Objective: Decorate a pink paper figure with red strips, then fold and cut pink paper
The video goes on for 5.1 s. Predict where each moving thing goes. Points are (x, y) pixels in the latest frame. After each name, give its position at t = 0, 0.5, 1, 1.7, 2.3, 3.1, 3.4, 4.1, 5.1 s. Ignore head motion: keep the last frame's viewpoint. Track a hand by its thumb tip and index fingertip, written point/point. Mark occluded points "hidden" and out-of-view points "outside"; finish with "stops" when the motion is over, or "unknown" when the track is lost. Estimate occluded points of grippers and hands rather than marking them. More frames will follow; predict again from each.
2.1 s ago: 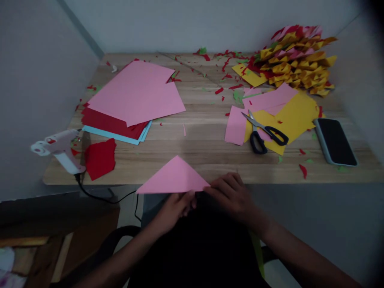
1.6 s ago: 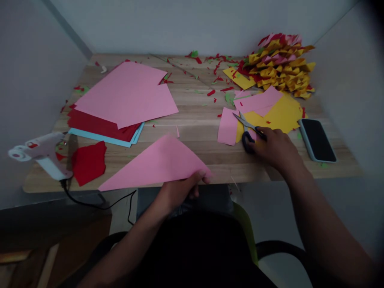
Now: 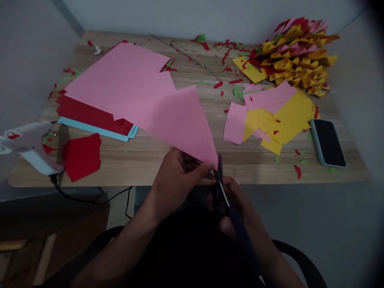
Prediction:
folded pink paper triangle: (176, 122) (178, 120) (177, 121) (180, 124) (178, 124) (182, 126) (181, 127) (180, 132) (176, 137)
dark-handled scissors: (223, 197) (222, 196) (221, 195) (223, 199) (222, 198) (225, 200) (224, 200) (219, 202) (225, 206)
left hand: (222, 163)/(209, 162) (221, 163)/(205, 159) (221, 164)/(205, 158) (214, 170)/(210, 171) (212, 165)/(211, 171) (214, 169)/(212, 182) (213, 171)/(212, 183) (205, 165)/(203, 175) (212, 174)/(208, 185)
right hand: (212, 217)/(214, 187) (213, 219)/(212, 188) (216, 221)/(212, 192) (221, 228)/(210, 192) (220, 228)/(210, 196) (222, 227)/(209, 196) (222, 228)/(210, 195) (215, 236)/(208, 198) (222, 235)/(208, 200)

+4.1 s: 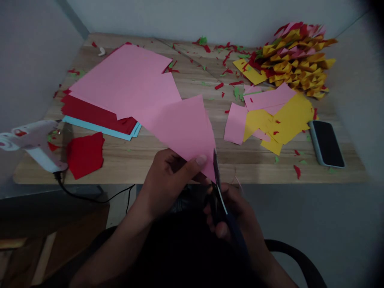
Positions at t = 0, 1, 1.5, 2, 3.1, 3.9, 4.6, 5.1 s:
folded pink paper triangle: (183, 131) (179, 136) (181, 141) (179, 146) (183, 153) (185, 154) (183, 154) (190, 161)
dark-handled scissors: (220, 198) (226, 201) (221, 201) (226, 206) (227, 204) (225, 200) (223, 200) (228, 199)
left hand: (207, 162)/(205, 172) (213, 171)/(210, 182) (208, 167)/(201, 165) (218, 173)/(213, 188) (218, 181)/(216, 194) (216, 180)/(215, 192) (212, 181)/(211, 197) (220, 191)/(218, 203)
right hand: (217, 230)/(210, 195) (224, 228)/(209, 196) (217, 233)/(209, 198) (225, 235)/(208, 197) (224, 229)/(209, 199) (224, 227)/(209, 200) (215, 227)/(209, 200) (227, 227)/(211, 195)

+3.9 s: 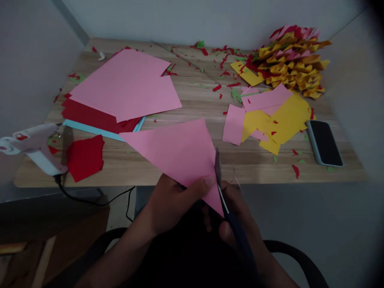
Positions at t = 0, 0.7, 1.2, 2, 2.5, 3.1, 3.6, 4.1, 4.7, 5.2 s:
folded pink paper triangle: (183, 155) (182, 155) (188, 162) (188, 164) (185, 165) (183, 168) (183, 166) (186, 160) (182, 151) (175, 150)
dark-handled scissors: (223, 200) (222, 200) (226, 199) (226, 197) (224, 197) (222, 195) (221, 194) (219, 186) (224, 179) (280, 168)
left hand: (213, 180)/(214, 192) (210, 181)/(210, 198) (218, 191)/(217, 203) (216, 194)/(214, 203) (214, 197)/(211, 211) (212, 199)/(209, 217) (214, 194)/(211, 216) (209, 188)/(205, 184) (190, 153)/(190, 155) (184, 153)/(180, 150)
right hand: (221, 226)/(207, 200) (213, 227)/(207, 200) (225, 227)/(209, 195) (221, 228)/(209, 195) (218, 222)/(211, 198) (213, 219)/(208, 198) (210, 212)/(208, 199) (210, 203)/(209, 189) (215, 199)/(210, 180) (282, 179)/(260, 165)

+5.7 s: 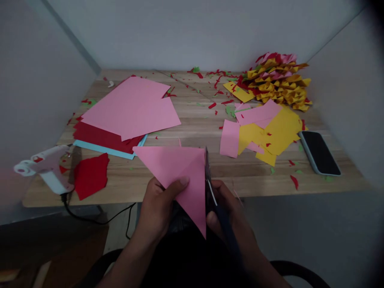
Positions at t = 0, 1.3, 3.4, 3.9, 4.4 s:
folded pink paper triangle: (182, 176) (171, 174) (178, 180) (168, 174) (162, 163)
dark-handled scissors: (213, 198) (242, 174) (224, 172) (217, 178) (207, 202)
left hand: (190, 177)/(187, 176) (179, 173)/(173, 180) unknown
right hand: (201, 211)/(203, 197) (237, 190)/(229, 170) (203, 180)/(214, 170) (200, 193)/(207, 175) (199, 225)/(199, 200)

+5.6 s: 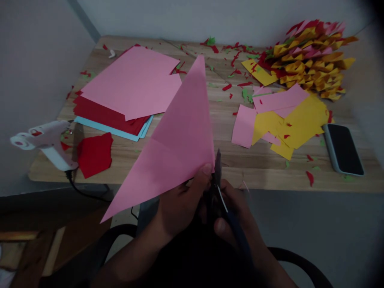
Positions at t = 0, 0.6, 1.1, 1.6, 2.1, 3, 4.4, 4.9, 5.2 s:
folded pink paper triangle: (174, 146) (173, 150) (174, 150) (173, 150) (173, 151) (178, 155) (178, 163) stops
dark-handled scissors: (221, 200) (220, 202) (220, 204) (219, 202) (218, 201) (221, 198) (219, 193) stops
left hand: (208, 165)/(209, 200) (208, 166)/(208, 201) (208, 168)/(208, 203) (206, 168)/(207, 198) (204, 170)/(202, 196) (207, 176)/(205, 206) (209, 177)/(205, 209) (207, 178)/(208, 210) (209, 178)/(209, 205)
right hand: (215, 228)/(207, 198) (212, 231)/(206, 200) (214, 232)/(206, 202) (210, 232)/(204, 200) (207, 230)/(204, 203) (214, 223)/(209, 198) (212, 219)/(210, 198) (203, 221)/(210, 200) (202, 219)/(211, 200)

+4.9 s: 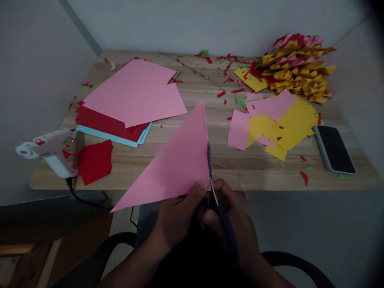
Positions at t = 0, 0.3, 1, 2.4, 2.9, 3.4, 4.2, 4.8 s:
folded pink paper triangle: (176, 166) (176, 166) (177, 173) hidden (176, 182) (175, 179) (179, 162) (186, 173)
dark-handled scissors: (214, 194) (214, 192) (217, 189) (217, 187) (214, 187) (210, 189) (204, 176) (211, 187)
left hand: (203, 180)/(205, 211) (205, 180)/(206, 206) (209, 186)/(211, 194) unknown
right hand: (198, 219)/(207, 201) (197, 218)/(207, 201) (205, 216)/(213, 196) (201, 209)/(208, 191) (196, 210)/(208, 193) (191, 214)/(207, 194) (190, 188)/(203, 178) (204, 211)/(203, 190)

